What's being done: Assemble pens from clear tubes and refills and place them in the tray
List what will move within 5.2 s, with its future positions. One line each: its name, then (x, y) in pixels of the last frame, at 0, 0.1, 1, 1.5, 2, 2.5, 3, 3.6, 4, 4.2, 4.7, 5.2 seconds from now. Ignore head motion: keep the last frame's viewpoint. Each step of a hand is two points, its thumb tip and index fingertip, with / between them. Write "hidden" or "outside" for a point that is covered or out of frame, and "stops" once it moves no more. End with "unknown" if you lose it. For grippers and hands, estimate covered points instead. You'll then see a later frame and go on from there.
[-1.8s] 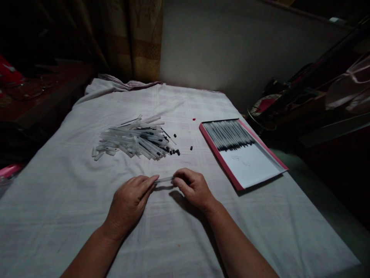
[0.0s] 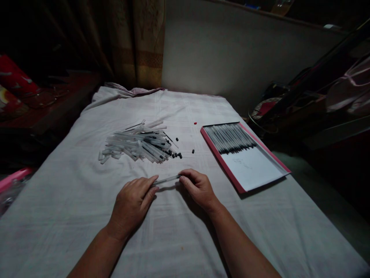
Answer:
clear pen with black end plug: (166, 180) (166, 179) (174, 171) (174, 171) (174, 168) (169, 175) (167, 179) (163, 186) (166, 174) (228, 135) (242, 130) (242, 131)
clear pen cap: hidden hidden hidden (136, 153) (141, 166) (145, 178) (148, 181) (149, 187) (151, 173) (219, 125) hidden hidden
left hand: (157, 188)/(158, 179) (155, 186)/(157, 182) (131, 157)/(133, 152) (136, 159)/(139, 150) (142, 171)/(141, 167) (148, 182)/(147, 178) (151, 184)/(150, 181) (154, 189)/(152, 188) (147, 177)/(146, 167) (137, 172)/(139, 164) (140, 173)/(141, 168) (140, 173)/(142, 169)
right hand: (180, 178)/(177, 178) (181, 177)/(177, 177) (185, 171)/(184, 170) (184, 171)/(183, 169) (190, 169)/(187, 167) (186, 173)/(183, 172) (182, 176)/(180, 174) (176, 188)/(175, 194) (186, 176)/(182, 179) (236, 142)/(232, 141) (245, 136)/(244, 137) (239, 131)/(236, 130)

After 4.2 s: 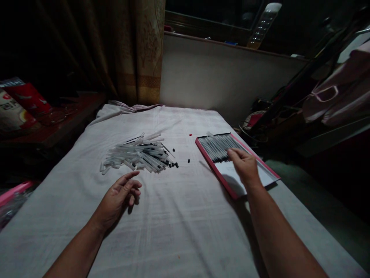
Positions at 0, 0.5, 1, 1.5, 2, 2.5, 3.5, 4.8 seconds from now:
clear pen with black end plug: (219, 145) (234, 141) (233, 141) hidden hidden hidden hidden hidden
clear pen tube: hidden hidden hidden hidden (160, 148) (153, 179) (146, 176) (146, 176)
left hand: (137, 180)/(138, 174) (139, 181)/(140, 178) (140, 181)/(141, 179) (139, 182)/(142, 179) (139, 181)/(143, 178) (146, 188)/(148, 180) (139, 182)/(143, 176) (139, 183)/(143, 178)
right hand: (227, 151)/(223, 150) (237, 146)/(236, 147) (230, 141)/(228, 140) (168, 150)/(166, 151) (168, 147)/(166, 148) (163, 171)/(161, 174) (191, 144)/(192, 147) (188, 146)/(189, 150)

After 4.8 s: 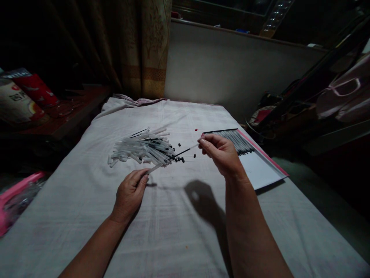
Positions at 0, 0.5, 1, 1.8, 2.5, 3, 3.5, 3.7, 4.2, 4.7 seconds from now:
black ink refill: (186, 151) (180, 152) (165, 164) hidden hidden hidden hidden hidden hidden hidden
small black end plug: (195, 156) (195, 156) (192, 157) (186, 158) (167, 163) (164, 165) stops
right hand: (197, 140)/(197, 144) (194, 142)/(194, 146) (179, 154)/(173, 151) (186, 158)/(183, 155) (170, 167)/(164, 165) (165, 166)/(163, 165) (162, 167)/(162, 169) (162, 166)/(165, 173) (165, 169)/(162, 169) (166, 168)/(165, 170)

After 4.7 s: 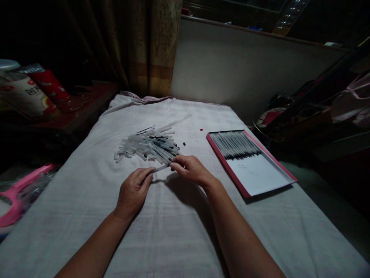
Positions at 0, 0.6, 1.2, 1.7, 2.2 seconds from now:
clear pen tube: (159, 169) (159, 169) (160, 170) (171, 175) (184, 176)
left hand: (152, 175)/(156, 169) (153, 175)/(156, 169) (152, 175)/(157, 169) (162, 181)/(165, 175) (178, 176)/(181, 170)
right hand: (171, 166)/(170, 168) (171, 167)/(169, 168) (169, 166)/(173, 175) (179, 174)/(179, 181) (191, 181)/(186, 178)

